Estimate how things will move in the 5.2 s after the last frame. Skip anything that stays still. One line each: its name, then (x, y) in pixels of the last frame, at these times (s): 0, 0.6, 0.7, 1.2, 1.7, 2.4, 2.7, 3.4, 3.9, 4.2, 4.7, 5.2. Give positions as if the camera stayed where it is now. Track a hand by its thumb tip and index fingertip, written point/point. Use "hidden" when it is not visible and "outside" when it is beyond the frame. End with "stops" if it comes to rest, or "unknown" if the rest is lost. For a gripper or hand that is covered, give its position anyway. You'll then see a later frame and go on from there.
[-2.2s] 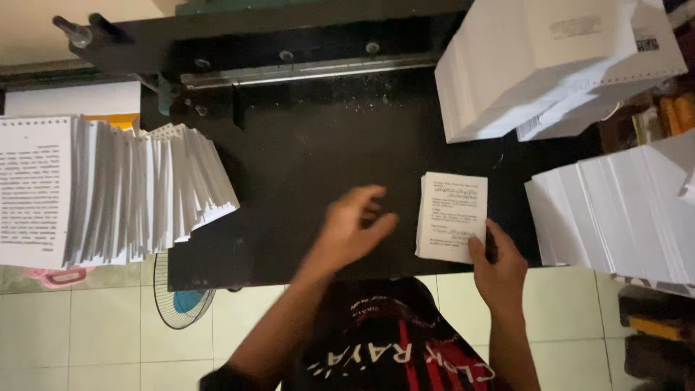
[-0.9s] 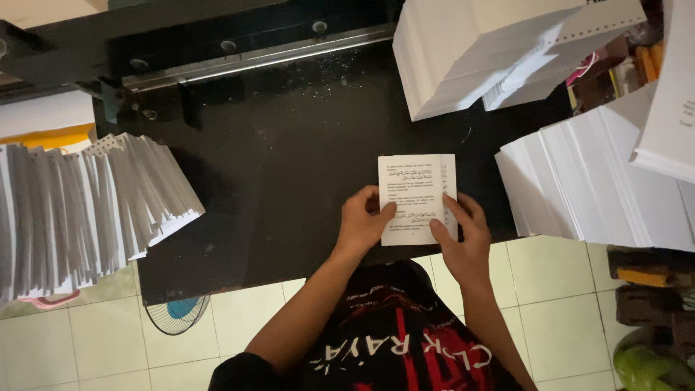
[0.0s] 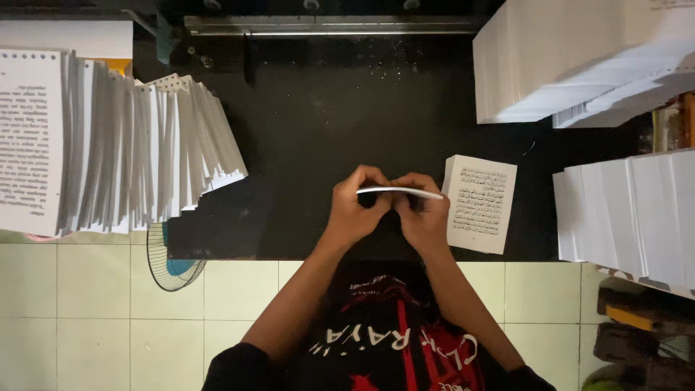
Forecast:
thin bundle of printed pages: (401, 192) (392, 187) (384, 172) (319, 139) (273, 78) (269, 54) (271, 55) (271, 58) (284, 82) (283, 151) (1, 250) (28, 121)
left hand: (393, 201)/(385, 193) (380, 195)/(374, 192) (370, 192)/(365, 185) (315, 158)/(312, 150) (312, 206)/(296, 187) (315, 209)/(305, 190) (314, 206)/(304, 191) (316, 209)/(306, 193) (285, 189)/(292, 182) (232, 195)/(280, 155) (218, 181)/(194, 144) (99, 135)/(57, 105)
right hand: (398, 198)/(402, 189) (388, 195)/(394, 189) (389, 199)/(400, 182) (340, 177)/(359, 139) (285, 110)/(307, 86) (279, 80)/(301, 55) (281, 80)/(305, 56) (282, 82)/(302, 56) (299, 119)/(323, 84) (311, 191)/(332, 143) (459, 204)/(448, 188) (544, 224)/(545, 216)

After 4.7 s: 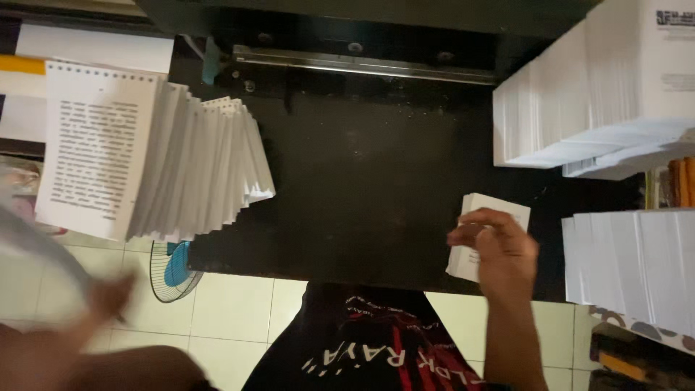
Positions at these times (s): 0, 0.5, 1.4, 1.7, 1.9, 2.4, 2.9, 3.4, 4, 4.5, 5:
thin bundle of printed pages: (43, 244) (103, 126) (101, 135) stops
thin bundle of printed pages: (492, 230) (492, 230) (482, 241) (480, 237) (456, 223) (405, 209) (403, 198) (337, 155) (316, 96) stops
left hand: (254, 196)/(235, 160) (171, 146)/(134, 115) (473, 243)/(471, 225) (460, 240)/(459, 228) (426, 231)/(429, 218) (388, 212)/(389, 207) (373, 207)/(372, 199) (322, 178)/(318, 171) (341, 223)/(327, 200) stops
right hand: (482, 238)/(472, 222) (557, 263)/(558, 256) (510, 264)/(524, 255) (505, 262)/(545, 247) (455, 243)/(505, 209) (400, 216)/(405, 212) (397, 216)/(402, 204) (353, 185)/(370, 155) (322, 121)/(343, 101) (321, 113)/(343, 92) (320, 111)/(344, 91)

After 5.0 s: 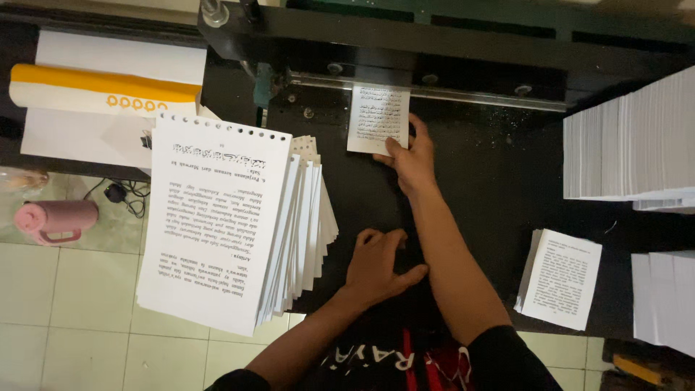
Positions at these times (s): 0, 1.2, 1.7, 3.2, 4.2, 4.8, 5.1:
thin bundle of printed pages: (379, 117) (474, 265) (289, 256) hidden (211, 226) stops
thin bundle of printed pages: (561, 279) (561, 279) (561, 279) (547, 278) (491, 257) (474, 234) (441, 214)
left hand: (427, 272)/(407, 242) (442, 297)/(454, 271) outside/(306, 342) (549, 290)/(539, 272) (492, 276)/(491, 268) (466, 264)/(461, 251) (447, 257)/(448, 244)
right hand: (390, 146)/(413, 122) (520, 331)/(558, 278) (585, 277)/(571, 266) (597, 314)/(610, 298) (498, 273)/(505, 266) (490, 274)/(511, 258) (467, 269)/(494, 235)

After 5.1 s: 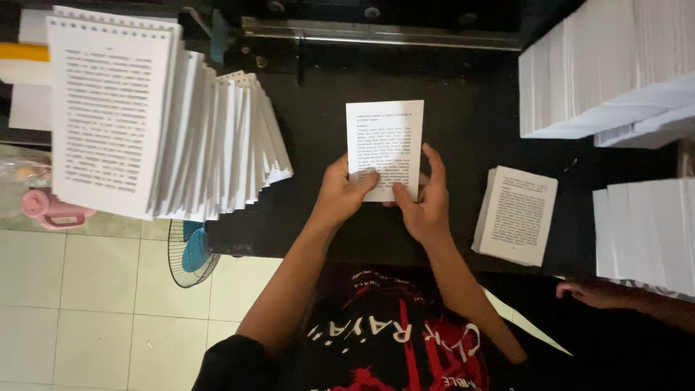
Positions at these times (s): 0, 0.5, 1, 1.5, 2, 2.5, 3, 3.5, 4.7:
thin bundle of printed pages: (384, 150) (333, 95) (322, 65) (322, 63) (327, 66) (377, 152) (410, 190) (89, 103) hidden
left hand: (380, 182)/(380, 169) (351, 207)/(338, 192) (366, 217)/(354, 196) (368, 213)/(355, 195) (365, 216)/(353, 195) (332, 198)/(363, 158) (387, 328)/(432, 172) (175, 173)/(74, 134) (516, 226)/(500, 205)
right hand: (399, 192)/(424, 157) (346, 127)/(370, 102) (333, 87)/(357, 63) (334, 87)/(358, 63) (339, 93)/(363, 69) (396, 195)/(425, 144) (428, 233)/(429, 177) (528, 202)/(519, 191) (551, 241)/(565, 227)

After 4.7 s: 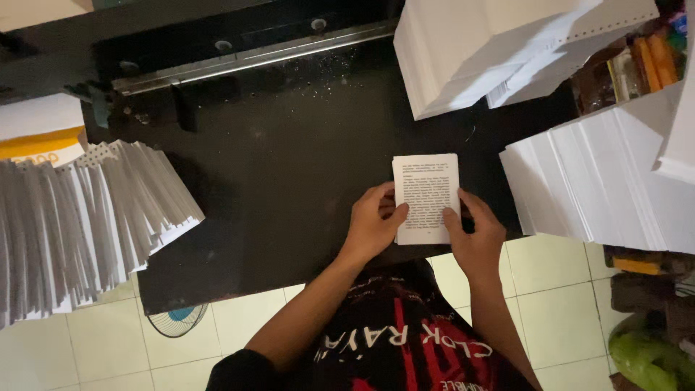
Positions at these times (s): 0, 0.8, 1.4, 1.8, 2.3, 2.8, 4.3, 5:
thin bundle of printed pages: (427, 199) (367, 195) (335, 202) (333, 189) (245, 170) (200, 115) (196, 109) (202, 249)
left hand: (408, 210)/(397, 191) (328, 211)/(330, 201) (321, 212)/(311, 206) (315, 207)/(310, 197) (245, 194)/(244, 189) (251, 233)/(236, 221) (258, 235)/(245, 222) (196, 291)/(252, 190)
right hand: (449, 214)/(461, 196) (360, 215)/(386, 163) (334, 210)/(335, 197) (337, 204)/(338, 194) (281, 200)/(289, 164) (221, 145)/(239, 116) (222, 134)/(236, 103) (272, 263)/(272, 220)

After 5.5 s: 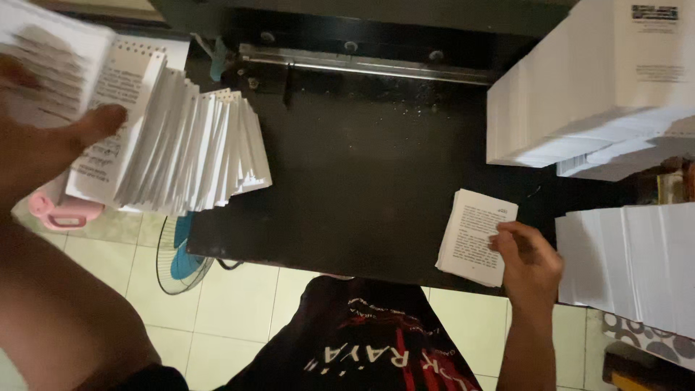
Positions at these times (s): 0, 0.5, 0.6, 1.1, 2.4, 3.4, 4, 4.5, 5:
thin bundle of printed pages: (46, 67) (99, 105) (100, 115) stops
thin bundle of printed pages: (478, 238) (478, 238) (478, 238) (478, 236) (417, 211) (315, 94) stops
left hand: (116, 116)/(74, 122) (142, 117)/(152, 117) (168, 144)/(194, 133) (466, 232)/(456, 214) (401, 211)/(400, 206) (320, 210)/(309, 192) stops
right hand: (503, 241)/(501, 235) (535, 265)/(538, 256) (523, 264)/(533, 249) (510, 256)/(521, 244) (420, 214)/(425, 204) (318, 118)/(339, 102) (317, 104)/(339, 87) stops

